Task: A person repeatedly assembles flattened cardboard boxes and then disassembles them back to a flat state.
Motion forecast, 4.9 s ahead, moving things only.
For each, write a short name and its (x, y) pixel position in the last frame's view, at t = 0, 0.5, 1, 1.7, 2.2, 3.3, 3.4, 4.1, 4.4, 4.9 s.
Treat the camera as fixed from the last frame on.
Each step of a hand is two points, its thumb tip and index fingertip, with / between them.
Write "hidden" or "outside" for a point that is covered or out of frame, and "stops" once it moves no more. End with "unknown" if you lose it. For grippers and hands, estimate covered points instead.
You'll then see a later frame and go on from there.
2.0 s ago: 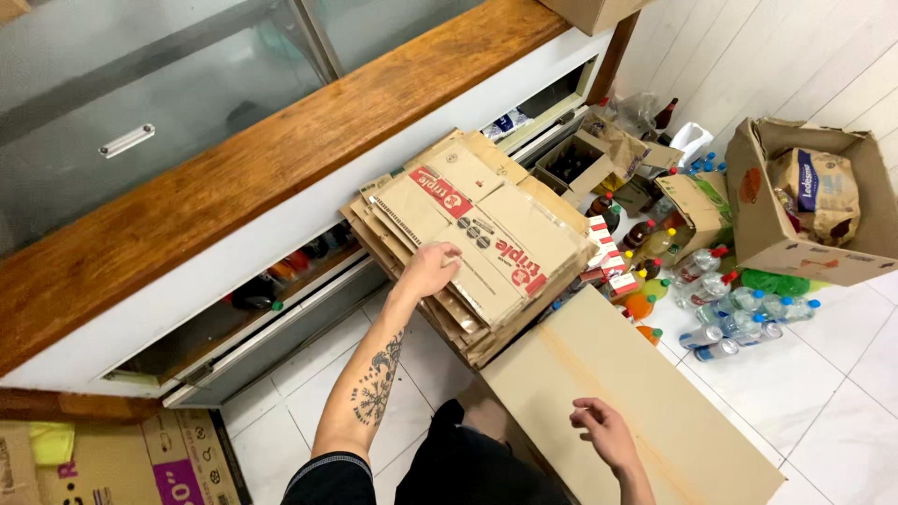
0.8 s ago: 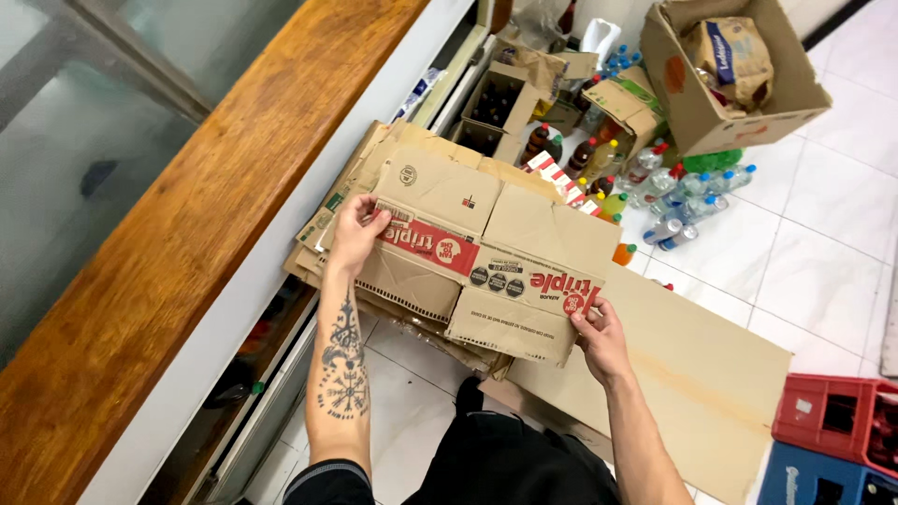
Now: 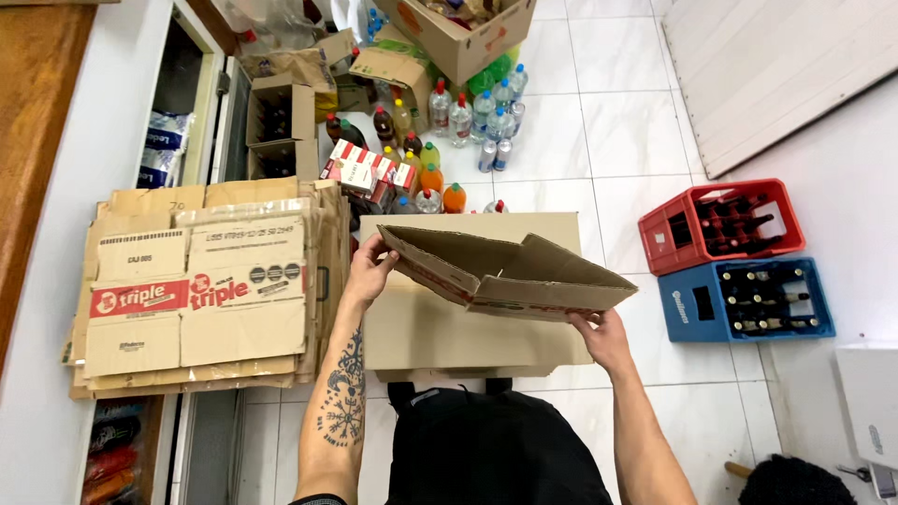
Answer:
small cardboard box with red 'triple' print: (498, 276) (488, 280) (475, 285) (465, 284) (473, 280) (480, 296) (477, 298) (481, 286) (480, 246) (478, 286)
left hand: (401, 251)/(401, 239) (401, 241)/(407, 229) (419, 269)/(434, 272) (404, 256)/(434, 219) (449, 243)/(453, 232) (443, 289)/(449, 283) (441, 290)/(449, 282) (425, 267)/(422, 268) (406, 271)/(411, 251) (440, 319)/(417, 284)
right hand: (570, 317)/(576, 298) (545, 327)/(551, 309) (519, 335)/(547, 292) (509, 345)/(525, 346) (489, 279)/(513, 274) (544, 263)/(544, 254) (531, 264)/(538, 256) (542, 263)/(544, 266) (528, 277)/(546, 249) (517, 343)/(543, 301)

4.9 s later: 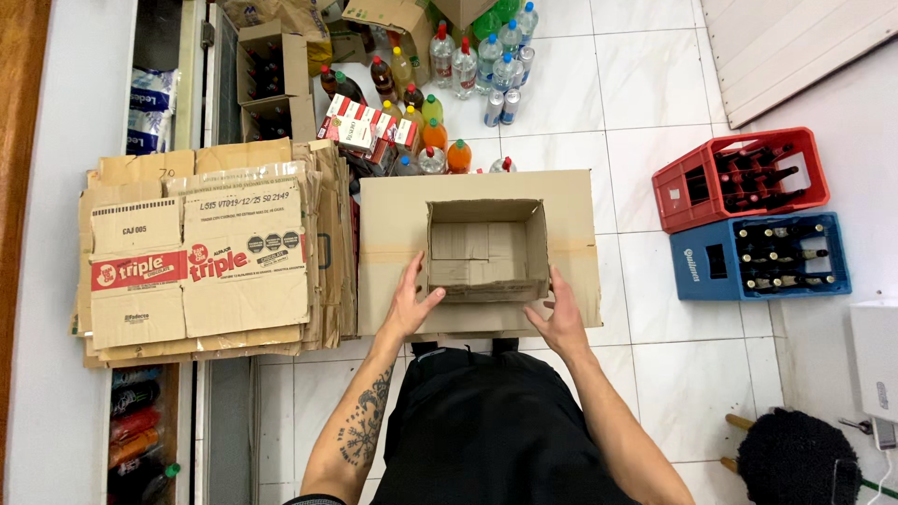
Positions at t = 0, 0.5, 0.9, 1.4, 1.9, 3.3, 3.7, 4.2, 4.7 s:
small cardboard box with red 'triple' print: (485, 252) (472, 252) (471, 250) (482, 253) (488, 263) (488, 270) stops
left hand: (446, 288)/(422, 252) (416, 235)/(435, 200) (415, 239)/(434, 204) (462, 225)/(452, 205) (458, 233)/(460, 231) (487, 273)/(480, 253) (494, 287)/(486, 264) (487, 295)/(481, 289) (479, 290)/(475, 260)
right hand: (525, 310)/(552, 267) (525, 308)/(533, 305) (513, 301)/(521, 299) (482, 255)/(523, 221) (528, 250)/(537, 234) (525, 251)/(536, 239) (502, 260)/(525, 245) (504, 275)/(530, 241) (527, 264)/(544, 234)

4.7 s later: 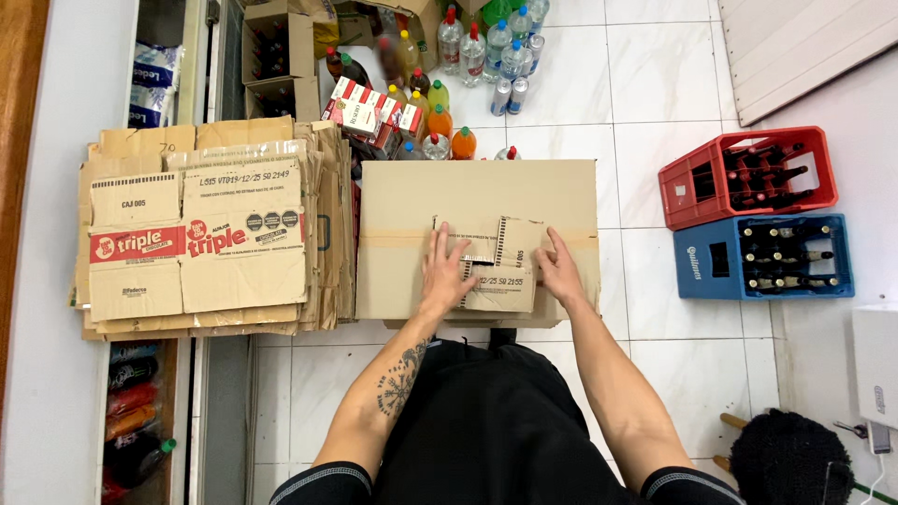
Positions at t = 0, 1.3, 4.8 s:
small cardboard box with red 'triple' print: (490, 264) (454, 238) outside
left hand: (478, 277)/(476, 246) (421, 286)/(389, 260) (52, 490)/(57, 494)
right hand: (528, 252)/(547, 223) (509, 251)/(515, 217) unknown

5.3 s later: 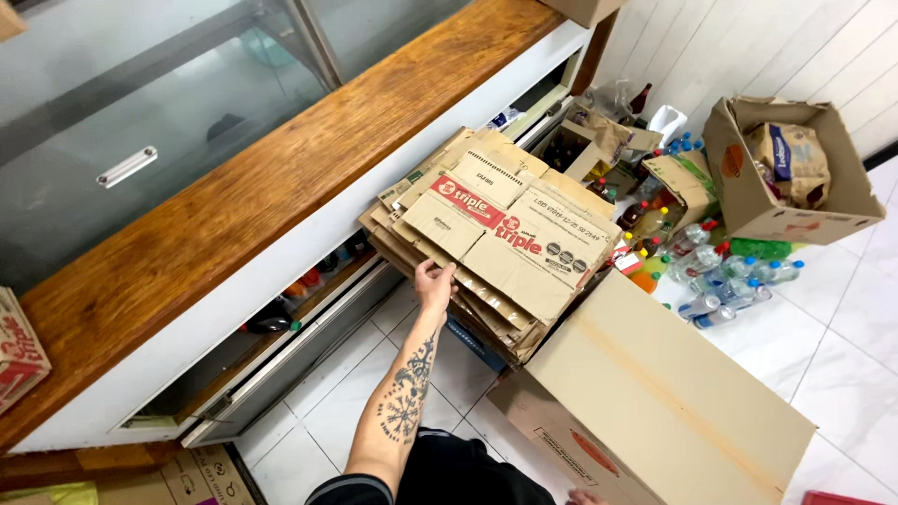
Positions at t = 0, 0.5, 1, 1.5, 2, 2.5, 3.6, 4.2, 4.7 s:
small cardboard box with red 'triple' print: (505, 231) (501, 226) (520, 233) (599, 278) (685, 381) (671, 379) (668, 366) (675, 377) (668, 387)
left hand: (452, 264)/(434, 259) (465, 194)/(436, 166) (470, 179)/(466, 170) (545, 217)/(550, 200) (623, 313)/(626, 301) (646, 302)/(634, 272) (651, 302)/(688, 297) (685, 332)/(698, 317) (685, 332)/(684, 331)

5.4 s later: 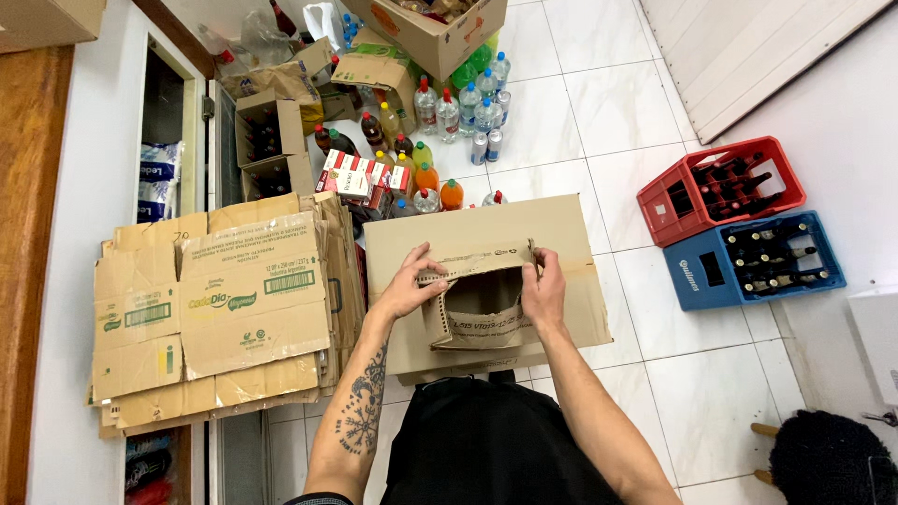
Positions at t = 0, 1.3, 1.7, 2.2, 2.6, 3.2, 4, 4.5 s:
small cardboard box with red 'triple' print: (480, 295) (475, 302) (477, 295) (475, 247) (466, 266) (470, 271) (478, 265) (482, 279)
left hand: (449, 287)/(447, 273) (461, 304)/(434, 259) (444, 282)/(408, 269) (415, 267)/(411, 256) (414, 291)/(422, 281) (422, 292)/(412, 256) (458, 313)/(448, 264) (468, 233)/(435, 228)
right hand: (527, 263)/(535, 250) (485, 282)/(519, 252) (485, 287)/(529, 256) (541, 251)/(541, 243) (501, 316)/(523, 268) (498, 300)/(505, 305) (487, 270)/(515, 221) (508, 275)/(527, 248)

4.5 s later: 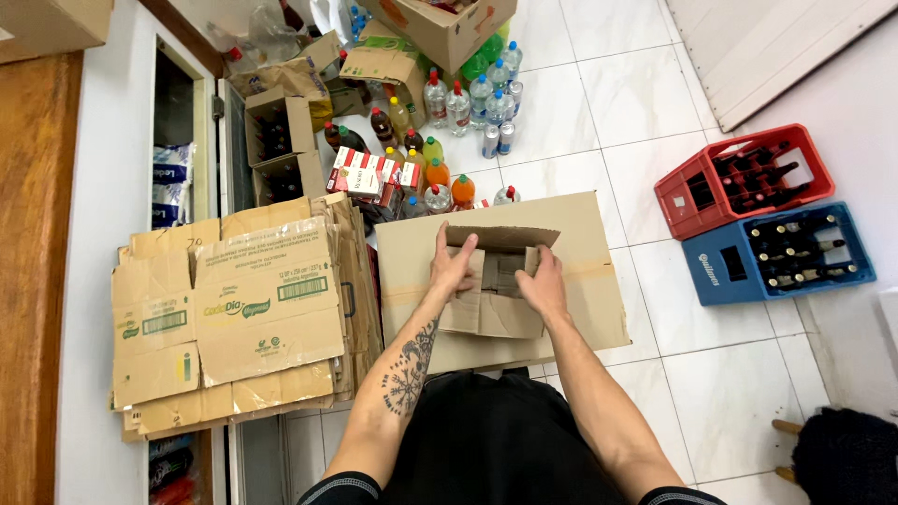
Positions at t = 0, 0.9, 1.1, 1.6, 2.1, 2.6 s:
small cardboard box with red 'triple' print: (494, 281) (488, 294) (486, 295) (486, 295) (470, 288) (362, 380)
left hand: (479, 235)/(445, 229) (494, 297)/(512, 294) (479, 301)/(493, 288) (462, 299)/(436, 282) (427, 315)/(398, 288) (319, 458)/(297, 432)
right hand: (521, 277)/(540, 247) (522, 282)/(540, 249) (512, 293)/(533, 255) (504, 297)/(533, 268) (515, 287)/(522, 256) (428, 357)/(405, 310)

